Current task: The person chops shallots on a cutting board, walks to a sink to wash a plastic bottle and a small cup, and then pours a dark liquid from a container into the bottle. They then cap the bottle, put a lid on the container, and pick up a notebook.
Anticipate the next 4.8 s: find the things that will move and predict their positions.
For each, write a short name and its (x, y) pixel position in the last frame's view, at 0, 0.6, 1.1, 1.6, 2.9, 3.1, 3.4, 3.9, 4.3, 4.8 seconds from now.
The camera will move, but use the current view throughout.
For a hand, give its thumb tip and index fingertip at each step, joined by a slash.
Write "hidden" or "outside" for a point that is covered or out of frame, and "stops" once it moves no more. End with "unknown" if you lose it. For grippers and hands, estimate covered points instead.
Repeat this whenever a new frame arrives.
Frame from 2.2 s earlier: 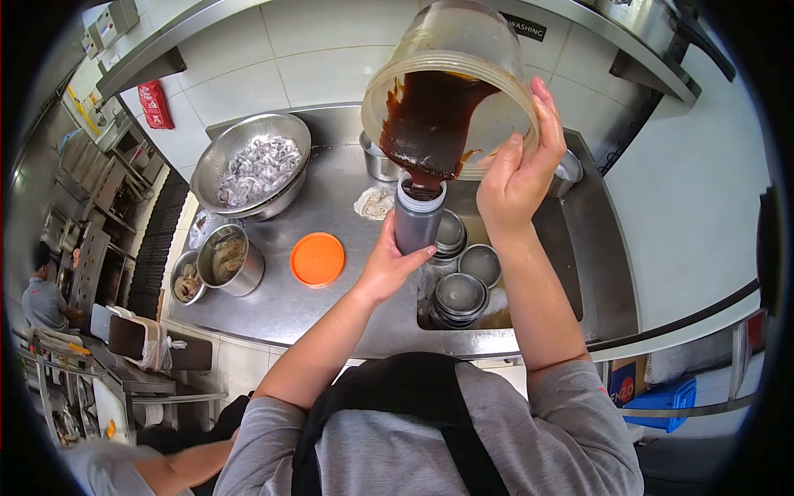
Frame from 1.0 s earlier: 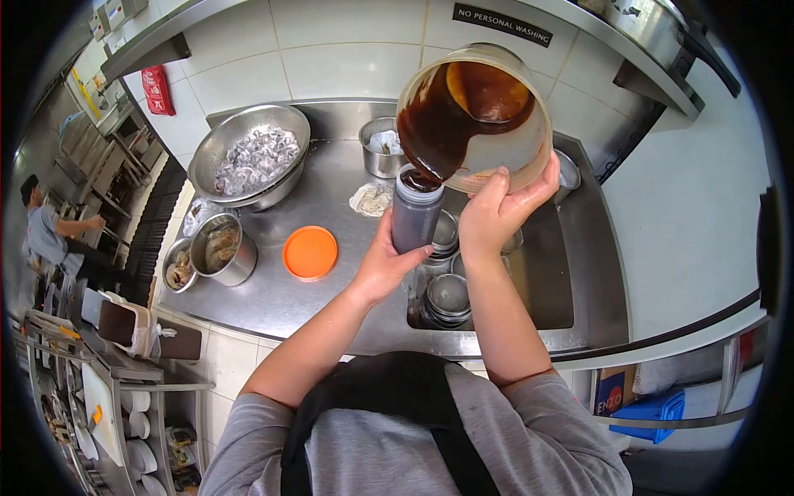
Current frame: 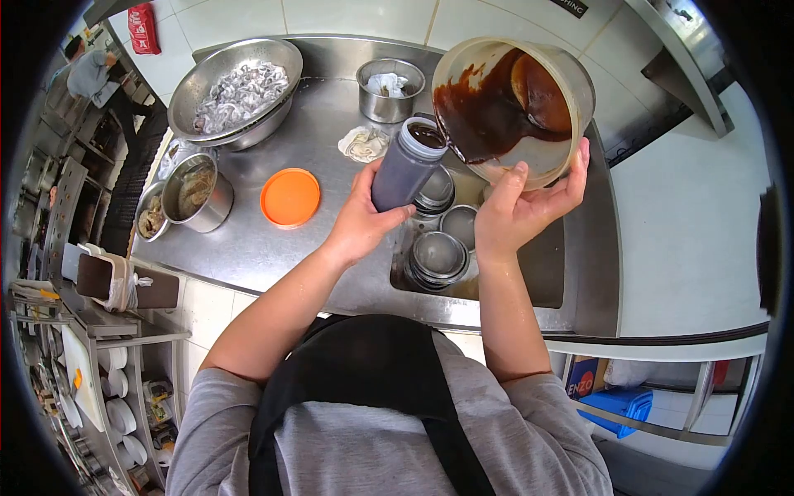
translucent plastic sauce container: (512, 112) (426, 230) (352, 245) stops
plastic squeeze bottle: (407, 166) (312, 186) (237, 254) (214, 271) (210, 275) (220, 282) (230, 276) (238, 288) (227, 248) (219, 253)
clear squeeze bottle cap: hidden (377, 191) (377, 191) (323, 134) (174, 280) (158, 307) (184, 289) (213, 292) (215, 241) (202, 247)
round orange lid: (290, 197) (290, 197) (290, 197) (290, 197) (290, 197) (290, 197) (290, 197) (290, 197) (290, 197) (266, 199)
left hand: (410, 206)/(386, 159) (331, 222)/(310, 183) (255, 274)/(232, 244) (226, 296)/(201, 259) (220, 302)/(194, 263) (229, 307)/(205, 263) (235, 299)/(218, 262) (234, 308)/(233, 270) (243, 263)/(221, 242) (244, 276)/(218, 264)
right hand: (521, 163)/(575, 146) (480, 222)/(471, 201) (389, 185)/(388, 176) (328, 160)/(322, 123) (207, 267)/(176, 236) (191, 311)/(150, 290) (214, 298)/(191, 276) (247, 294)/(210, 283) (227, 260)/(223, 228) (261, 202)/(265, 197)

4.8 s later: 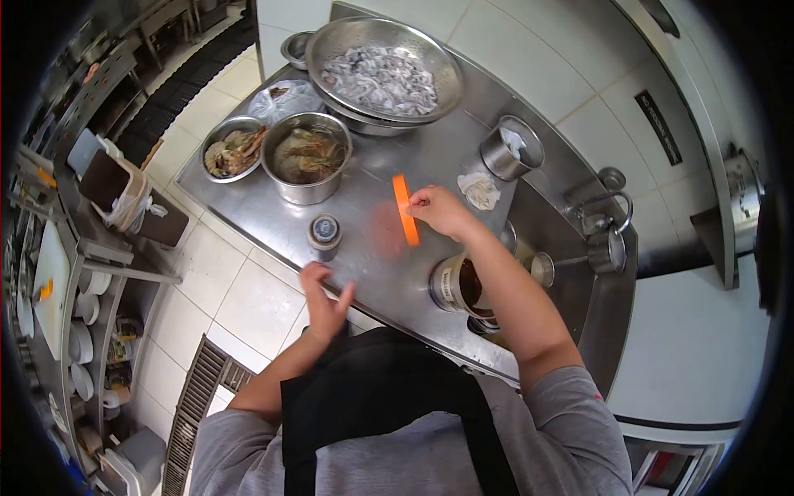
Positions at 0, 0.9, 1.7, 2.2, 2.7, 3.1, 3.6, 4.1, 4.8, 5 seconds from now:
translucent plastic sauce container: (457, 285) (491, 298) (513, 288) (371, 416) (204, 456) (227, 493) outside outside outside outside
plastic squeeze bottle: (325, 238) (325, 238) (325, 238) (325, 238) (324, 240) (188, 248) (118, 443) outside hidden hidden
clear squeeze bottle cap: (325, 229) (325, 229) (325, 229) (325, 229) (323, 232) (166, 248) (108, 448) outside hidden hidden
round orange lid: (404, 210) (508, 274) (478, 295) (368, 419) (194, 464) (225, 495) outside outside outside outside
left hand: (351, 278)/(327, 256) (532, 310)/(541, 269) (452, 268)/(455, 257) (389, 411)/(404, 392) (166, 465)/(164, 456) outside outside outside outside outside
right hand: (407, 213)/(408, 208) (474, 308)/(500, 276) (529, 310)/(542, 262) (345, 338)/(335, 359) (313, 253)/(339, 218) (178, 265)/(174, 233) (121, 452)/(111, 444) (129, 470)/(117, 459) unknown

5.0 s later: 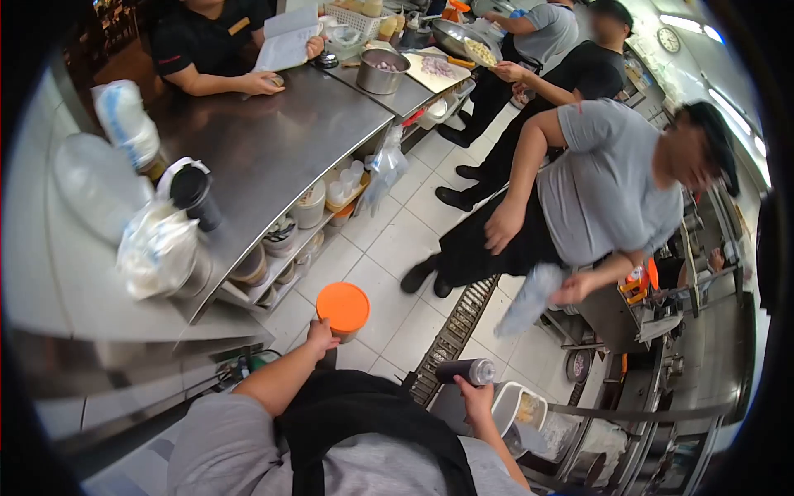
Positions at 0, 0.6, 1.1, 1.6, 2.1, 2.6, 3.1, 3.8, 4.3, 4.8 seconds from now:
translucent plastic sauce container: (344, 320) (353, 238) (354, 221) hidden hidden hidden hidden hidden hidden hidden
plastic squeeze bottle: (463, 372) (427, 259) (425, 263) (439, 228) (461, 72) outside (377, 15) (387, 9) hidden hidden
clear squeeze bottle cap: (483, 372) (439, 254) (434, 258) (449, 222) (476, 66) outside (378, 10) (389, 5) hidden hidden
round orange lid: (342, 306) (349, 229) (353, 218) hidden hidden hidden hidden hidden hidden hidden
lined notebook: (287, 40) (287, 40) (287, 40) (287, 40) (287, 40) (287, 40) (287, 40) (287, 40) (287, 40) (318, 111)
left hand: (327, 315)/(324, 320) (344, 232)/(344, 241) (342, 214)/(339, 217) (361, 235)/(353, 237) (422, 115)/(425, 114) (422, 58)/(417, 57) (433, 53)/(424, 53) (398, 52)/(393, 51) (325, 64)/(322, 60) (309, 81)/(301, 81)
right hand: (454, 376)/(468, 368) (423, 261)/(434, 248) (420, 264)/(430, 255) (432, 226)/(445, 218) (457, 68)/(463, 66) (392, 0)/outside (383, 15)/(374, 11) (394, 41)/(387, 39) (388, 50)/(384, 46) (469, 161)/(469, 161)

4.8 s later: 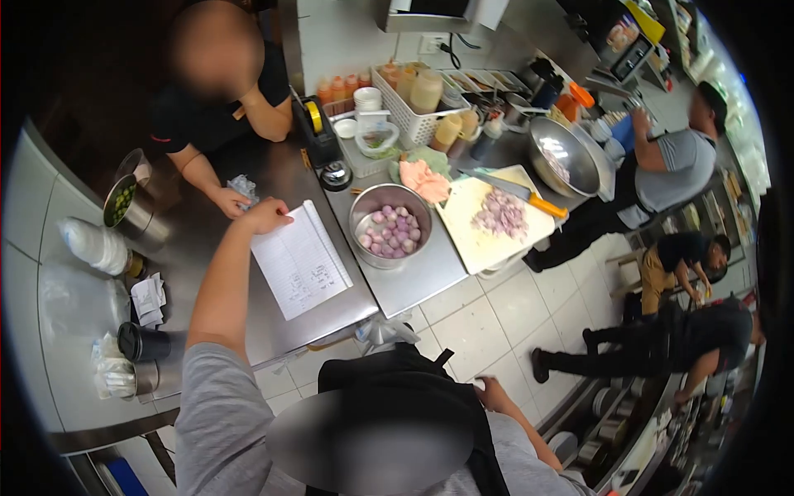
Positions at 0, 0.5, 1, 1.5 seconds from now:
lined notebook: (299, 259) (282, 260) (518, 279) (604, 290)
left hand: (289, 219)/(284, 214) (246, 243)/(241, 241) (468, 316)/(468, 290) (580, 329)/(576, 309)
right hand: (467, 383)/(473, 376) (473, 408)/(473, 406) (558, 344)/(545, 330) (627, 328)/(623, 314)

